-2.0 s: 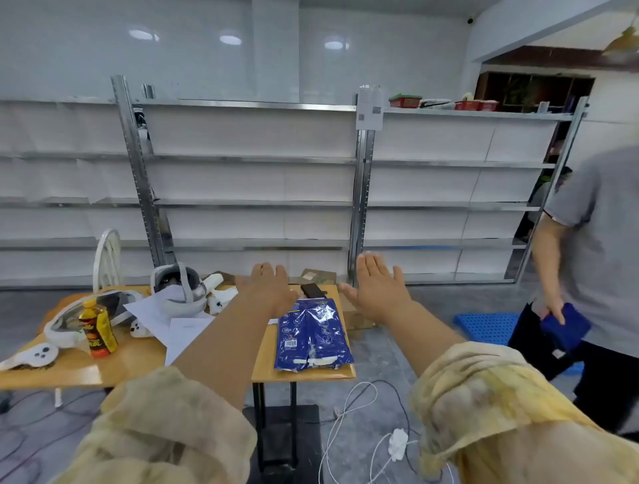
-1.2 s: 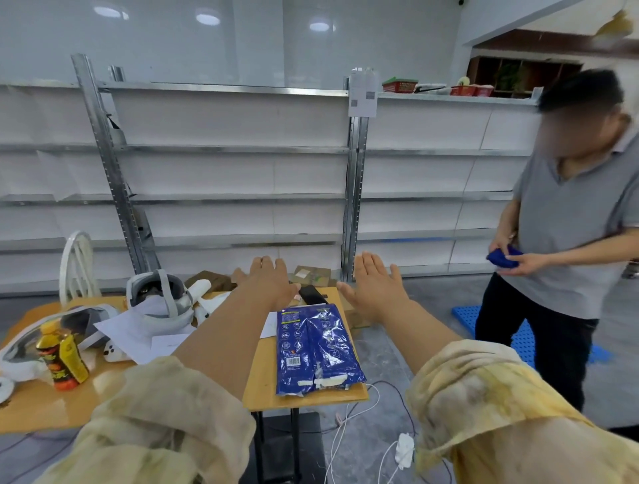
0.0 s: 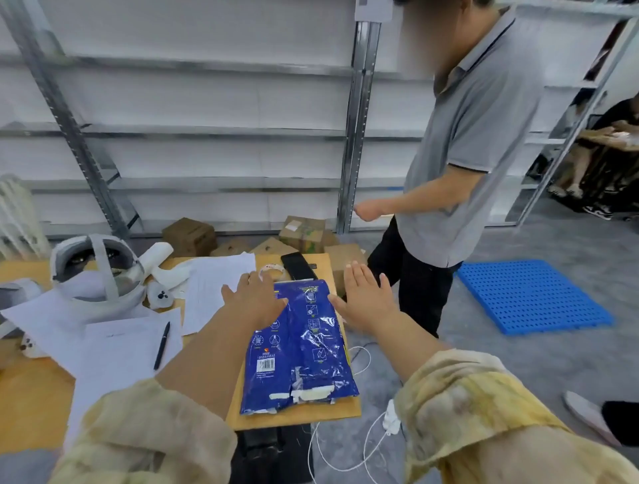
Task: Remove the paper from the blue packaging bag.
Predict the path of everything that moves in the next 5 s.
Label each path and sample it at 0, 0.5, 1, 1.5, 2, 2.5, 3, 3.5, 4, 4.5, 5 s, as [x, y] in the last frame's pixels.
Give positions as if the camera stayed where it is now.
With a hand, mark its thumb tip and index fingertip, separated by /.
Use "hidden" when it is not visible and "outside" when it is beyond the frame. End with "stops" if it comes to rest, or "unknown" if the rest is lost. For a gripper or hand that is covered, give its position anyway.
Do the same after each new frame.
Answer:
blue paper packaging bag: [298, 344] [298, 344] [295, 337] [294, 337] [294, 337] [295, 337] [295, 336] [290, 329] [288, 327] [287, 318] [287, 316]
left hand: [288, 299]/[268, 273] [278, 341]/[269, 316] [276, 371]/[272, 347] [275, 371]/[271, 347] [276, 371]/[271, 347] [275, 371]/[272, 347] [275, 371]/[272, 347] [276, 371]/[271, 347] [303, 404]/[284, 362] [276, 374]/[261, 371] [235, 375]/[226, 359]
right hand: [332, 292]/[347, 263] [322, 343]/[321, 316] [304, 367]/[305, 360] [303, 366]/[303, 363] [293, 379]/[299, 365] [327, 459]/[310, 435] [318, 412]/[321, 392] [354, 350]/[355, 361] [362, 365]/[363, 357] [363, 361]/[356, 360] [355, 387]/[348, 382]

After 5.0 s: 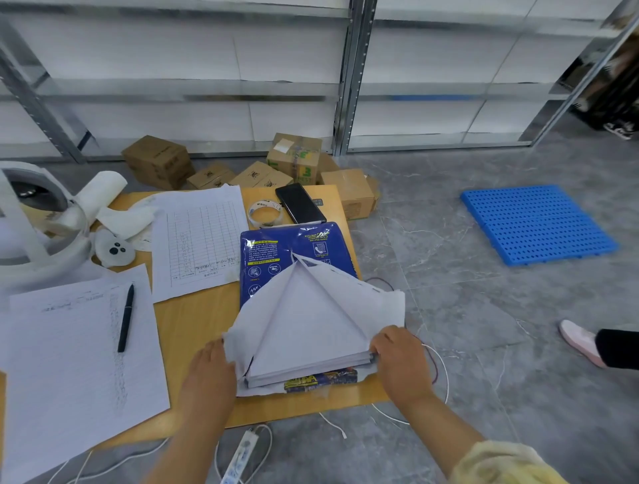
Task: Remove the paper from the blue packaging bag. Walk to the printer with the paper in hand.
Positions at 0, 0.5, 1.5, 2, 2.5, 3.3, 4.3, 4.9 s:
blue paper packaging bag: [291, 274] [290, 272] [288, 269] [302, 268] [302, 268] [302, 268] [302, 268] hidden
thin stack of white paper: [308, 326] [300, 324] [284, 329] [291, 457] outside hidden hidden hidden
left hand: [230, 360]/[216, 336] [230, 363]/[220, 340] [229, 358]/[223, 347] [258, 399]/[259, 400] outside outside unknown
right hand: [386, 368]/[377, 363] [371, 347]/[368, 360] [354, 342]/[353, 326] [377, 385]/[369, 361] outside/[428, 476] outside unknown

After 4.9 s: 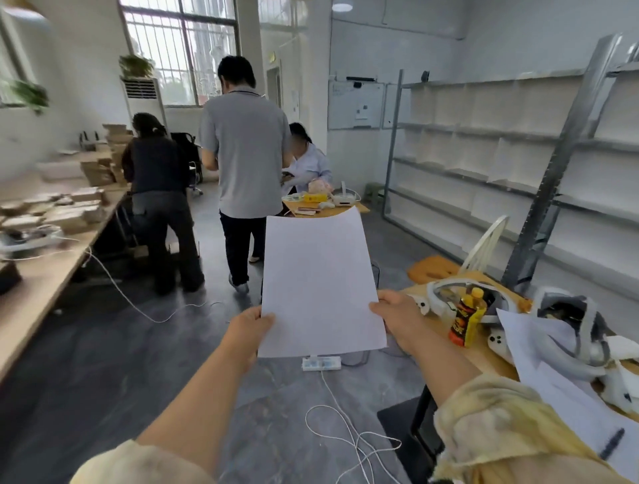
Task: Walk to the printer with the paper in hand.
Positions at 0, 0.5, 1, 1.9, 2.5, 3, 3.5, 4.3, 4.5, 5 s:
thin stack of white paper: [318, 284] [280, 249] [239, 240] [150, 216] [124, 201] [91, 202] [34, 204] outside outside outside
left hand: [272, 320]/[283, 315] [244, 280]/[251, 276] [208, 271]/[216, 268] [120, 243]/[127, 243] [102, 222]/[104, 222] [72, 224]/[75, 225] [15, 225]/[19, 224] outside outside outside
right hand: [371, 307]/[364, 299] [324, 261]/[318, 258] [281, 248]/[274, 245] [191, 222]/[184, 219] [161, 203]/[155, 202] [126, 204]/[120, 201] [73, 205]/[66, 203] [26, 221]/[17, 222] [16, 228]/[6, 229] outside

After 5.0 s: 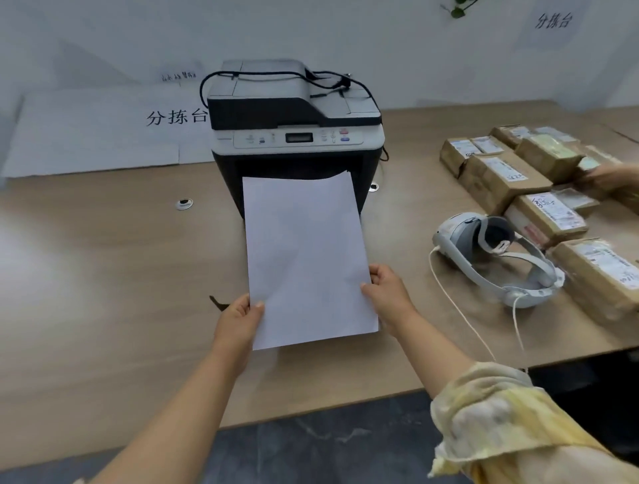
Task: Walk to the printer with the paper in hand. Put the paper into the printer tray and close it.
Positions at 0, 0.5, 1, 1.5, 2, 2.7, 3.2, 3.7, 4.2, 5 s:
thin stack of white paper: [307, 257] [307, 256] [316, 264] [312, 268] [310, 262] [308, 244] [309, 257] [309, 247] stops
left hand: [263, 302]/[272, 296] [273, 313]/[279, 303] [274, 313]/[277, 316] [277, 319]/[281, 314] [279, 331]/[284, 330] [274, 300]/[276, 296] [265, 283]/[274, 274] [270, 269]/[276, 262] [271, 264]/[276, 257] [270, 266]/[278, 265]
right hand: [364, 286]/[358, 269] [360, 289]/[354, 286] [365, 312]/[363, 306] [357, 320]/[352, 324] [350, 325]/[351, 336] [359, 287]/[355, 291] [363, 278]/[353, 273] [358, 268]/[350, 267] [359, 264]/[352, 261] [355, 260]/[351, 265]

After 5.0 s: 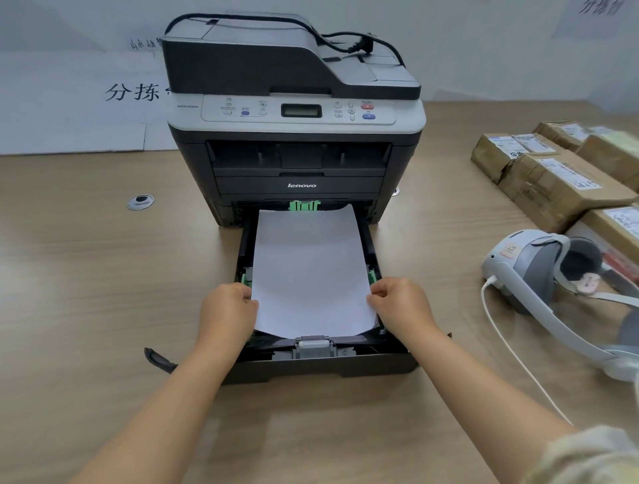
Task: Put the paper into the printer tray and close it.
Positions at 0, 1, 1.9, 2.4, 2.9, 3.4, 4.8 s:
black printer paper tray: [312, 347] [309, 347] [309, 347] [309, 348] [310, 349] [307, 347] [301, 255]
left hand: [249, 302]/[262, 301] [222, 309]/[230, 315] [231, 319]/[255, 314] [226, 322]/[245, 315] [226, 319]/[235, 307] [228, 323]/[233, 321] [270, 288]/[246, 251]
right hand: [377, 296]/[371, 303] [396, 306]/[391, 308] [386, 310]/[381, 312] [389, 309]/[379, 315] [391, 309]/[382, 299] [374, 297]/[383, 290] [341, 283]/[365, 252]

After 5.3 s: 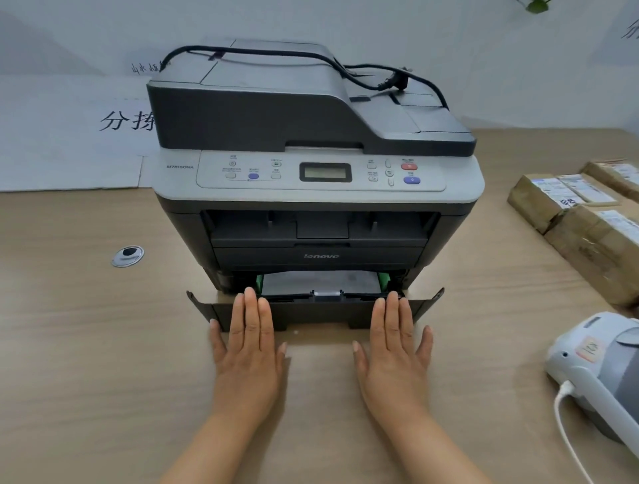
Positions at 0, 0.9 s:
black printer paper tray: [321, 302] [318, 282]
left hand: [279, 338]/[253, 296] [285, 307]/[257, 270]
right hand: [362, 337]/[386, 302] [348, 314]/[372, 277]

